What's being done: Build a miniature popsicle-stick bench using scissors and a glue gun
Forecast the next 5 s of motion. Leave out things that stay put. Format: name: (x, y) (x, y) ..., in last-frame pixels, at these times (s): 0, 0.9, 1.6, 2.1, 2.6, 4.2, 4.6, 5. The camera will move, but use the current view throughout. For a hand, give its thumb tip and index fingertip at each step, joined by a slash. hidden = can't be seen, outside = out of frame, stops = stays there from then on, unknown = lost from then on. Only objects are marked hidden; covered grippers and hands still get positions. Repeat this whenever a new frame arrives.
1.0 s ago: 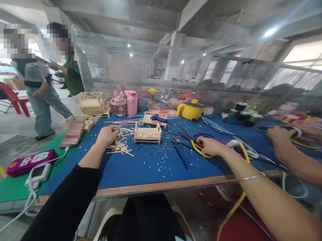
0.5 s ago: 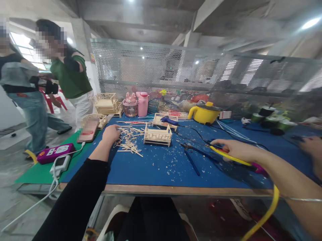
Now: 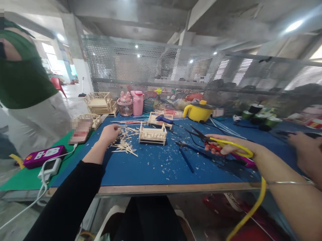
scissors with yellow and red handles: hidden (167, 117) (196, 124) (187, 128) (186, 129) (191, 128) (187, 125) (187, 125)
left hand: (120, 130)/(120, 127) (121, 130)/(122, 127) (110, 128)/(113, 126) (118, 125)/(119, 124) (126, 134)/(126, 134) (150, 123)/(150, 124) (135, 137)/(135, 138) (125, 129)/(126, 129)

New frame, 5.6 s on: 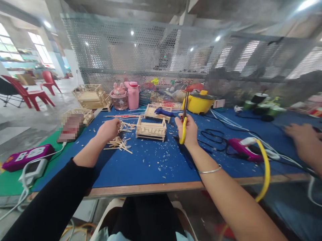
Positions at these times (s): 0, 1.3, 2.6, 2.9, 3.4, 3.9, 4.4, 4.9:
scissors with yellow and red handles: (185, 118) (179, 120) (178, 120) (179, 120) (177, 120) (177, 120) (166, 153) (162, 153)
short wooden stick: hidden hidden hidden hidden hidden (113, 134) (144, 147) (146, 150)
left hand: (118, 126)/(120, 126) (104, 117)/(104, 112) (114, 130)/(117, 129) (109, 134)/(112, 133) (122, 148)/(120, 147) (118, 137)/(121, 135) (148, 150)/(148, 154) (146, 154)/(148, 160)
right hand: (175, 118)/(178, 116) (169, 121)/(173, 118) (169, 121)/(173, 118) (168, 121)/(173, 118) (167, 122)/(171, 119) (168, 122)/(171, 119) (161, 167)/(161, 151) (154, 164)/(164, 152)

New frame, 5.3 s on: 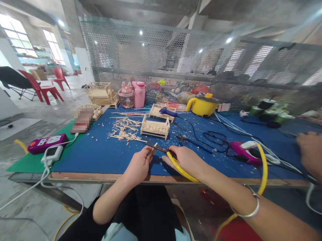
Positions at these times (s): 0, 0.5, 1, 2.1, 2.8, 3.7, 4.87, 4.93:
scissors with yellow and red handles: (168, 153) (167, 152) (166, 153) (205, 145) (197, 131) (192, 129) stops
blue glue gun: (168, 112) (168, 112) (168, 112) (168, 112) (168, 112) (166, 111) (172, 104) (175, 103)
left hand: (153, 152)/(156, 155) (152, 150)/(155, 156) (151, 150)/(153, 158) (139, 131)/(140, 129) (142, 119)/(143, 115) (141, 119)/(139, 115) (143, 121)/(141, 117) (143, 120)/(141, 117)
right hand: (164, 157)/(169, 157) (169, 155)/(169, 155) (167, 160)/(165, 159) (197, 148)/(210, 154) (202, 136)/(203, 135) (166, 113)/(168, 110) (170, 108)/(171, 107) (174, 108)/(173, 106)

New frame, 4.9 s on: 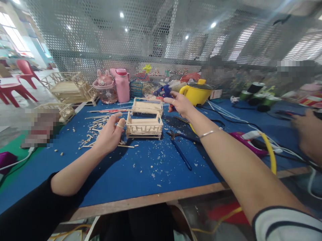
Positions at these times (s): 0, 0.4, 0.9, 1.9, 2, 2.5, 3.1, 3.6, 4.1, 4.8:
blue glue gun: (165, 92) (218, 99) (205, 108) (179, 127) (179, 127) (178, 126) (178, 125) (177, 124) (178, 124) (181, 107)
miniature wooden stick bench: (144, 127) (144, 127) (144, 127) (143, 122) stops
left hand: (124, 119)/(123, 114) (134, 133)/(126, 113) (130, 135)/(124, 113) (130, 130)/(126, 114) (130, 130)/(126, 114) (131, 130)/(126, 114) (130, 130)/(126, 114) (130, 130)/(126, 114) (130, 130)/(126, 114) (128, 127)/(122, 111)
right hand: (164, 99)/(163, 96) (219, 105)/(220, 88) unknown

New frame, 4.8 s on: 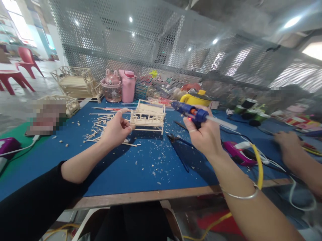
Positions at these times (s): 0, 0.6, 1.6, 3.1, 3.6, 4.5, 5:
blue glue gun: (190, 112) (192, 109) (194, 109) (179, 149) (184, 147) (192, 144) (191, 143)
left hand: (134, 126)/(129, 110) (133, 125)/(129, 117) (113, 120)/(111, 115) (134, 135)/(134, 115) (128, 131)/(133, 113) (123, 126)/(127, 114) (123, 121)/(124, 122)
right hand: (186, 118)/(188, 106) (186, 115)/(188, 105) (189, 113)/(190, 106) (179, 154)/(180, 151) (183, 151)/(184, 147) (186, 146)/(188, 141) (185, 146)/(188, 140)

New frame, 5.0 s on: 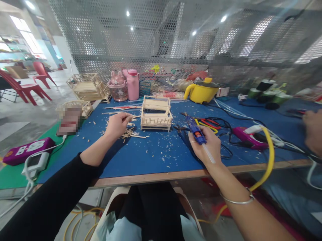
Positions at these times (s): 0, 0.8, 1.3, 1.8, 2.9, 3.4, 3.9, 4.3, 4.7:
blue glue gun: (196, 131) (196, 119) (161, 98) (165, 98) (170, 100) stops
miniature wooden stick bench: (156, 120) (156, 120) (156, 120) (156, 120) (161, 125) (158, 131) (159, 132) (158, 121) (166, 116)
left hand: (131, 117)/(133, 118) (132, 116)/(132, 117) (136, 119)/(137, 114) (128, 117)/(129, 112) (138, 125)/(138, 123) (134, 144)/(136, 139) (140, 139)/(142, 141) (152, 113)/(151, 113) (148, 117)/(149, 110)
right hand: (190, 134)/(193, 128) (196, 126)/(195, 117) (162, 103)/(161, 98) (169, 104)/(165, 97) (175, 129)/(175, 130) (181, 113)/(180, 119) (173, 128)/(175, 126) (180, 138)/(181, 128) (185, 130)/(181, 117)

